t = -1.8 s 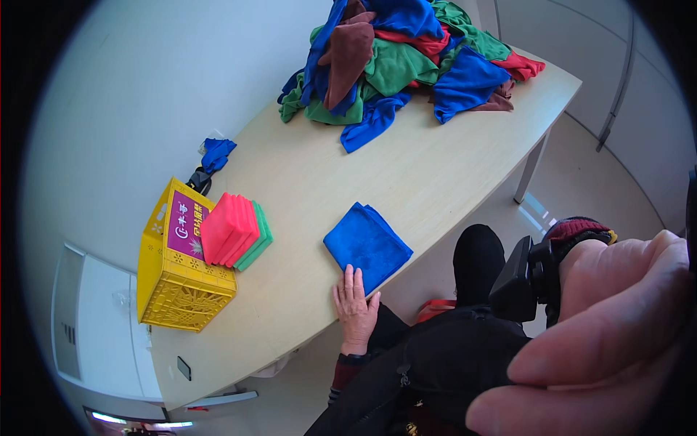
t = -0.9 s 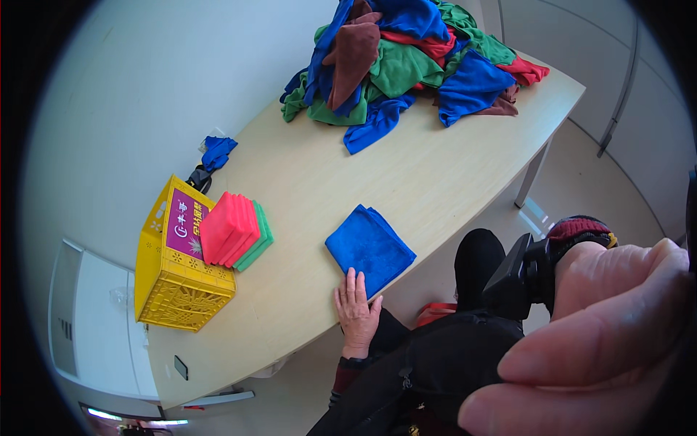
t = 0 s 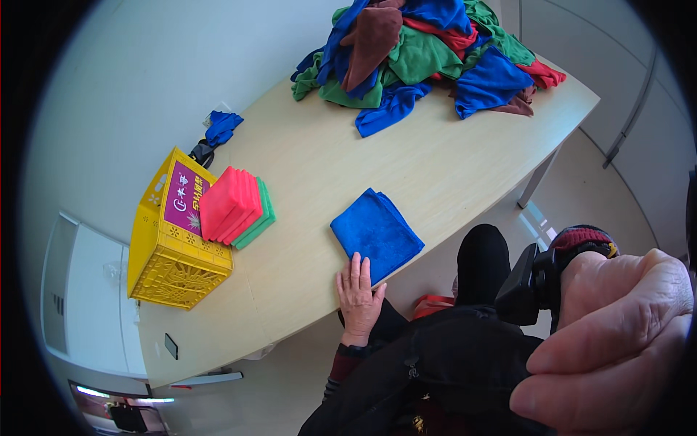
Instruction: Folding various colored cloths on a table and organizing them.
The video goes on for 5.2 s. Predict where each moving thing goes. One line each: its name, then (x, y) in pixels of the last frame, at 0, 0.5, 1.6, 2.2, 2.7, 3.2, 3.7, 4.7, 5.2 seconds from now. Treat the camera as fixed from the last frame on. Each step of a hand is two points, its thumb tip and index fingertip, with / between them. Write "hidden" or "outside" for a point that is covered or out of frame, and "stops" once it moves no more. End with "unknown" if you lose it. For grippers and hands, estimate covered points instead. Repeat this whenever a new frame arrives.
folded blue cloth: (377, 235) (377, 235) (377, 235) (377, 235) (377, 235) (377, 235) (377, 235) (351, 253) (355, 248)
left hand: (384, 284)/(366, 258) (382, 283)/(365, 257) (387, 288)/(382, 261) (367, 263)/(356, 240) (371, 222)/(356, 202) (395, 210)/(393, 191) (365, 204)/(357, 192) (342, 220)/(338, 209) (343, 248)/(326, 230)
right hand: (449, 325)/(428, 305) (448, 321)/(426, 290) (357, 256)/(351, 232) (365, 244)/(361, 215) (367, 245)/(367, 214) (369, 251)/(363, 221) (370, 248)/(365, 217) (381, 289)/(369, 262) (352, 262)/(343, 241)

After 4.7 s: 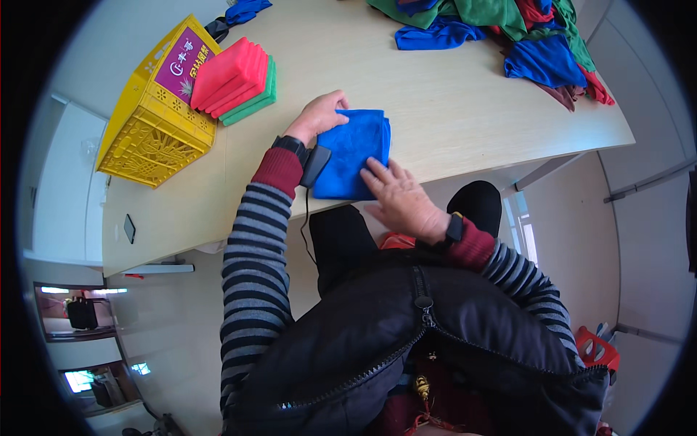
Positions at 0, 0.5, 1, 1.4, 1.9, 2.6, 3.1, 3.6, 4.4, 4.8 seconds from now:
folded blue cloth: (352, 154) (360, 148) (350, 150) (350, 162) (350, 164) (355, 154) (357, 158) (364, 136) (349, 152) (354, 157)
left hand: (352, 119)/(350, 108) (343, 147)/(332, 122) (343, 173)/(319, 147) (339, 188)/(320, 161) (307, 177)/(301, 161) (324, 186)/(310, 191) (326, 192)/(320, 192) (320, 150)/(317, 141) (305, 179)/(311, 168) (328, 159)/(331, 141)
right hand: (370, 202)/(367, 169) (350, 162)/(348, 138) (355, 158)/(356, 127) (353, 169)/(352, 138) (360, 183)/(355, 161) (350, 210)/(341, 168) (368, 193)/(351, 169) (391, 121)/(388, 112) (399, 137)/(386, 134) (355, 158)/(350, 138)

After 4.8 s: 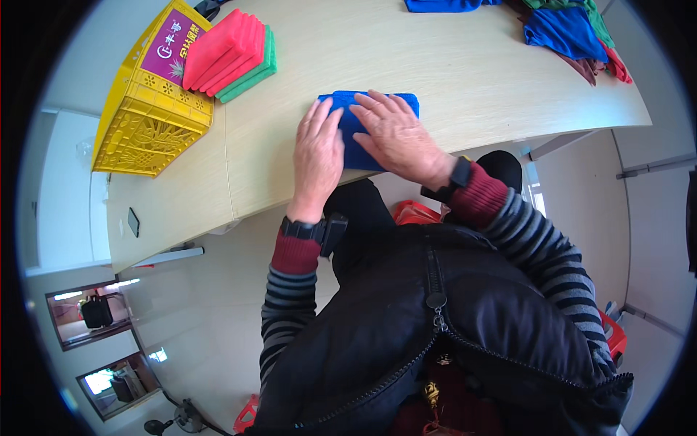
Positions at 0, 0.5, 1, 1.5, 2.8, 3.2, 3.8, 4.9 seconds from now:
folded blue cloth: (365, 129) (373, 131) (331, 172) (237, 125) (210, 39) (212, 39) (206, 45) (205, 43)
left hand: (334, 133)/(337, 112) (363, 125)/(350, 99) (344, 193)/(350, 183) (198, 123)/(210, 111) (204, 34)/(206, 37) (190, 44)/(198, 43) (181, 49)/(187, 49) (240, 38)/(229, 27)
right hand: (366, 130)/(358, 108) (375, 131)/(379, 95) (357, 160)/(353, 124) (433, 122)/(430, 102) (436, 129)/(436, 105) unknown

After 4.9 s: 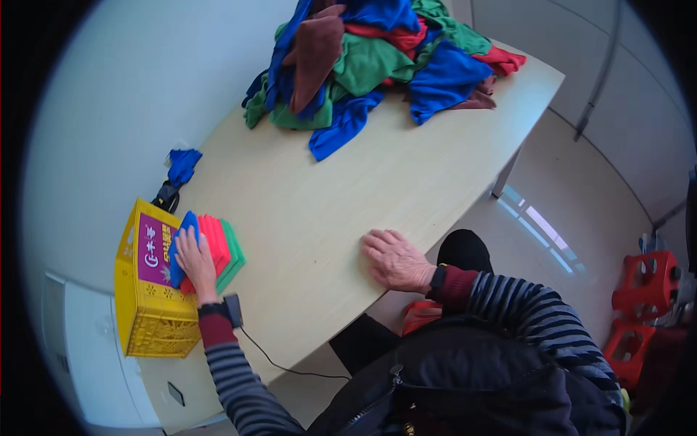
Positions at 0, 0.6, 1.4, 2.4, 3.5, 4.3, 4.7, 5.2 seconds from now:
blue microfiber cloth: (446, 80) (443, 83) (430, 133) (355, 245) (358, 276) (358, 263) (349, 256) (297, 245)
left hand: (208, 238)/(196, 229) (355, 319)/(334, 295) (352, 320)/(336, 294) (368, 293)/(363, 282) (318, 285)/(310, 277) (368, 316)/(358, 310) (355, 352)/(347, 351) (174, 339)/(166, 343)
right hand: (376, 261)/(369, 242) (477, 74)/(485, 60) (390, 176)/(386, 169) (414, 220)/(417, 215) (338, 277)/(312, 262) (315, 246)/(302, 243) (297, 195)/(293, 199) (314, 69)/(310, 78)

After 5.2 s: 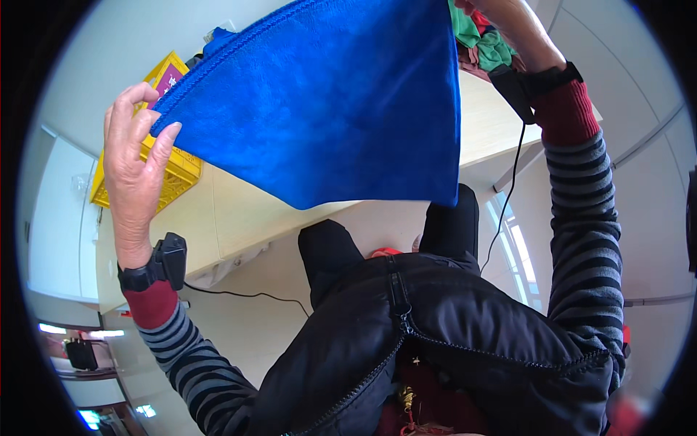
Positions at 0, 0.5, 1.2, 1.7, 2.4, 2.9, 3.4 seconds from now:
blue microfiber cloth: (332, 107) (348, 98) (349, 42) (355, 135) stops
left hand: (178, 128)/(166, 129) (214, 120)/(202, 105) (242, 51)/(243, 43) (278, 202)/(282, 190) (271, 211)/(272, 199) (273, 211)/(272, 195) (271, 239)/(266, 221)
right hand: outside (507, 3)/(499, 7) (469, 14)/(458, 6) (457, 170)/(450, 165) (467, 324)/(462, 322) (459, 331)/(453, 330) (513, 351)/(508, 353)

